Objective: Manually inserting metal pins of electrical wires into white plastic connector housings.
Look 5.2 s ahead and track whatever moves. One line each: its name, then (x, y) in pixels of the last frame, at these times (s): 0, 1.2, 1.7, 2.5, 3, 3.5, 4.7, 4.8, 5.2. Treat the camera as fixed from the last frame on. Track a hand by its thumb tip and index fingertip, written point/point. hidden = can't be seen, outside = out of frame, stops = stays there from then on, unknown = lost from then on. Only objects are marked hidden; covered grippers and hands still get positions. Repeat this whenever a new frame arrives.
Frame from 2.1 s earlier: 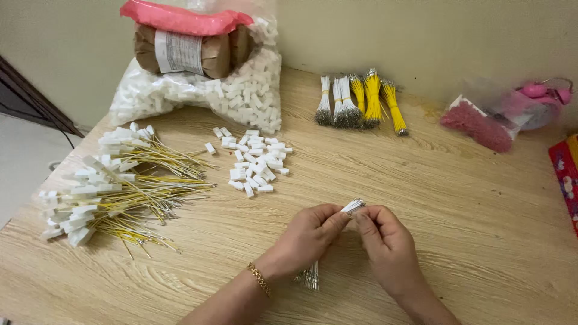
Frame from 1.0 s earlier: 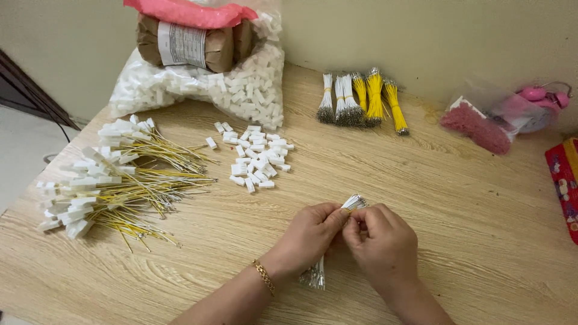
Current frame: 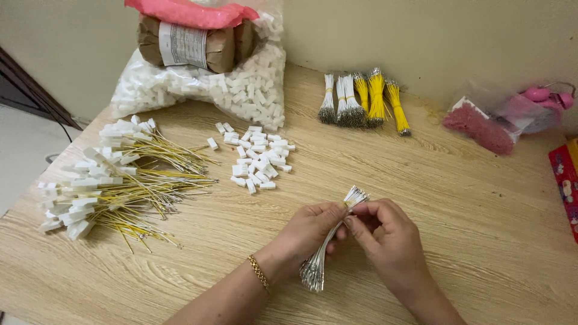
large bundle of white wires: (330, 237) (348, 230) (353, 226) (374, 221) (377, 223) (387, 217) (405, 224) (404, 226) (407, 232)
yellow rubber band: (348, 205) (357, 198) (358, 196) (365, 197) (369, 195) (365, 185) (403, 197) (403, 197) (408, 200)
left hand: (344, 208)/(351, 222) (359, 207)/(361, 200) (351, 197)/(356, 193) (361, 196)/(355, 199) (365, 201)/(361, 210) (362, 184)/(363, 193) (387, 191)/(397, 171) (387, 191)/(402, 180) (390, 188)/(403, 181)
right hand: (351, 224)/(351, 216) (340, 222)/(333, 194) (346, 220)/(340, 202) (373, 215)/(356, 204) (367, 223)/(362, 200) (389, 210)/(370, 196) (397, 215)/(383, 200) (395, 215)/(381, 209) (401, 213)/(381, 201)

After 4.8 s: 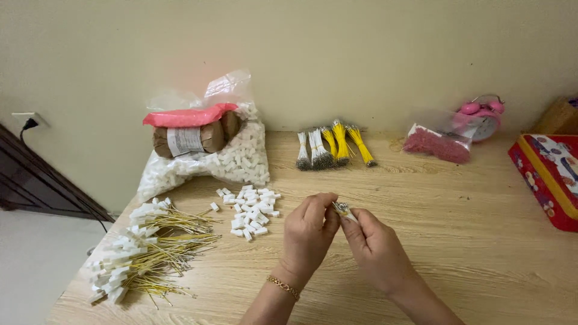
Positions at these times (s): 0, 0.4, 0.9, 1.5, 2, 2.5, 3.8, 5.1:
large bundle of white wires: (358, 231) (362, 235) (357, 240) (366, 264) (363, 258) (359, 263) (358, 251) (357, 259)
yellow rubber band: (340, 209) (342, 209) (332, 202) (338, 227) (328, 239) hidden hidden hidden
left hand: (330, 207)/(333, 196) (328, 204)/(333, 196) (325, 199)/(324, 191) (334, 221)/(340, 220) (312, 236)/(316, 245) (302, 215)/(313, 210) (318, 232)/(323, 221) (327, 231)/(328, 212)
right hand: (345, 224)/(339, 223) (349, 222)/(339, 216) (347, 222)/(341, 229) (352, 238)/(336, 255) (344, 247)/(336, 255) (340, 255)/(334, 264) (343, 237)/(340, 231) (346, 234)/(335, 228)

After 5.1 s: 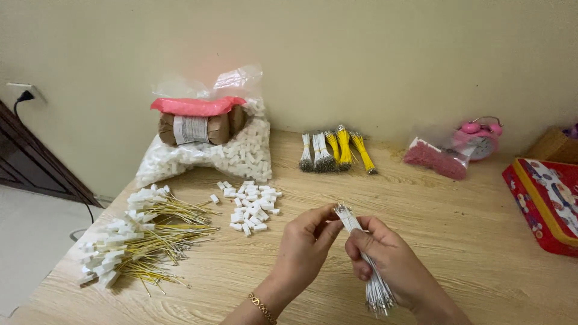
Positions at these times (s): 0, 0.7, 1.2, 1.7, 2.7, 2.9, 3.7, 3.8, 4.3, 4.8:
large bundle of white wires: (365, 256) (368, 266) (375, 256) (374, 243) (338, 259) (342, 279) (356, 287) (357, 287) (351, 292) (349, 302)
pile of white connector housings: (253, 205) (253, 205) (253, 205) (253, 205) (253, 205) (253, 205) (252, 201) (257, 208) (274, 215) (282, 217)
left hand: (339, 227)/(341, 209) (315, 200)/(322, 208) (278, 220)/(288, 215) unknown
right hand: (355, 232)/(343, 225) (368, 227)/(346, 232) (375, 223)/(352, 219) (385, 215)/(375, 208) (399, 277)/(426, 246) (347, 298)/(351, 256) (330, 297)/(329, 276) (322, 305)/(330, 275) (330, 314)/(332, 288) (331, 311)/(331, 300)

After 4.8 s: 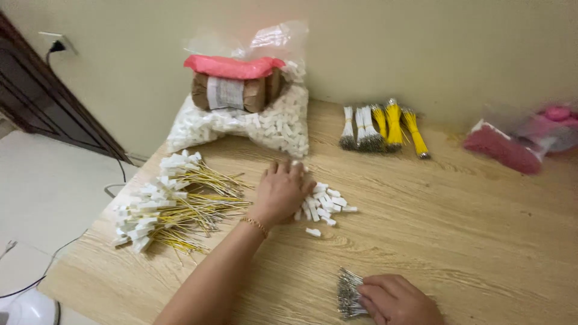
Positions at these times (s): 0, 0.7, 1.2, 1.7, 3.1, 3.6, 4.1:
pile of white connector housings: (316, 200) (305, 199) stops
small bunch of white wires: hidden (421, 241) (410, 217) (411, 221) (419, 220) (410, 220) (407, 223)
left hand: (314, 178)/(299, 166) (364, 207)/(362, 199) (380, 215)/(387, 206) (374, 208)/(383, 199) (384, 226)/(391, 213) (385, 227)/(392, 215) (385, 229)/(391, 221)
right hand: (362, 304)/(362, 293) (417, 245)/(408, 242) (403, 220)/(395, 219) (395, 223)/(389, 221) (404, 226)/(402, 227) (397, 225)/(398, 235) (396, 230)/(400, 239)

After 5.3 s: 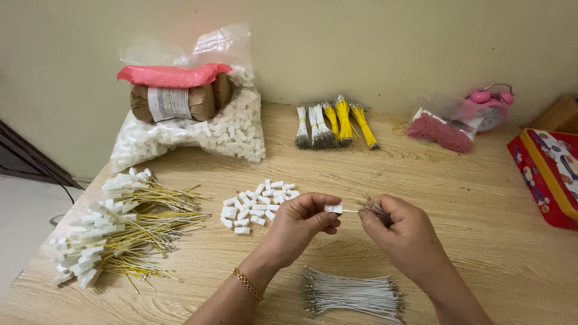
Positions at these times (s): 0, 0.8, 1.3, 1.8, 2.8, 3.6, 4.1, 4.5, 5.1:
small bunch of white wires: (377, 211) (374, 212) (367, 211) (367, 214) (366, 216) (362, 219) (362, 222) (357, 225) (354, 225)
white connector housing: (333, 209) (334, 208) (337, 212) (344, 214) (340, 193) (340, 196) (342, 196) stops
white connector housing: hidden hidden hidden hidden hidden (324, 215) (329, 224) (332, 227) (334, 224)
left hand: (333, 215)/(338, 202) (333, 213)/(339, 200) (336, 217)/(342, 207) (341, 217)/(347, 210) (305, 227)/(303, 227) (322, 219)/(325, 209) (322, 223)/(331, 217) (325, 222)/(333, 221) (326, 219)/(333, 218)
right hand: (365, 219)/(362, 219) (365, 221)/(362, 219) (356, 219)/(359, 223) (361, 216)/(360, 223) (348, 225)/(342, 220) (351, 226)/(347, 218) (352, 231)/(352, 224) (347, 235)/(344, 229) (346, 232)/(344, 231)

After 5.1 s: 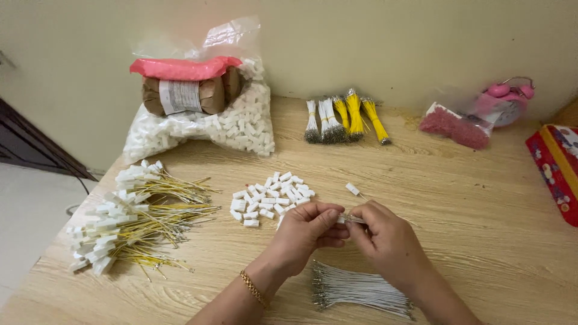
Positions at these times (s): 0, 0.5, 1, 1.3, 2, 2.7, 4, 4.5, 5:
small bunch of white wires: (361, 219) (365, 199) (365, 204) (363, 207) (371, 210) (362, 213) (369, 199) (368, 209) (366, 213)
white connector housing: (341, 218) (337, 188) stops
white connector housing: hidden hidden hidden hidden (331, 210) (331, 207) (347, 194) stops
left hand: (334, 213)/(340, 212) (307, 220)/(306, 207) (306, 218)/(310, 209) (335, 213)/(341, 204) (322, 200)/(332, 196) (320, 200)/(328, 200) (312, 214)/(309, 199) (316, 202)/(323, 199) (321, 212)/(331, 205)
right hand: (353, 226)/(352, 225) (370, 199)/(363, 197) (355, 214)/(350, 213) (354, 213)/(349, 215) (355, 217)/(351, 213) (353, 223)/(352, 215) (366, 202)/(360, 192) (354, 216)/(348, 213) (352, 221)/(351, 216)

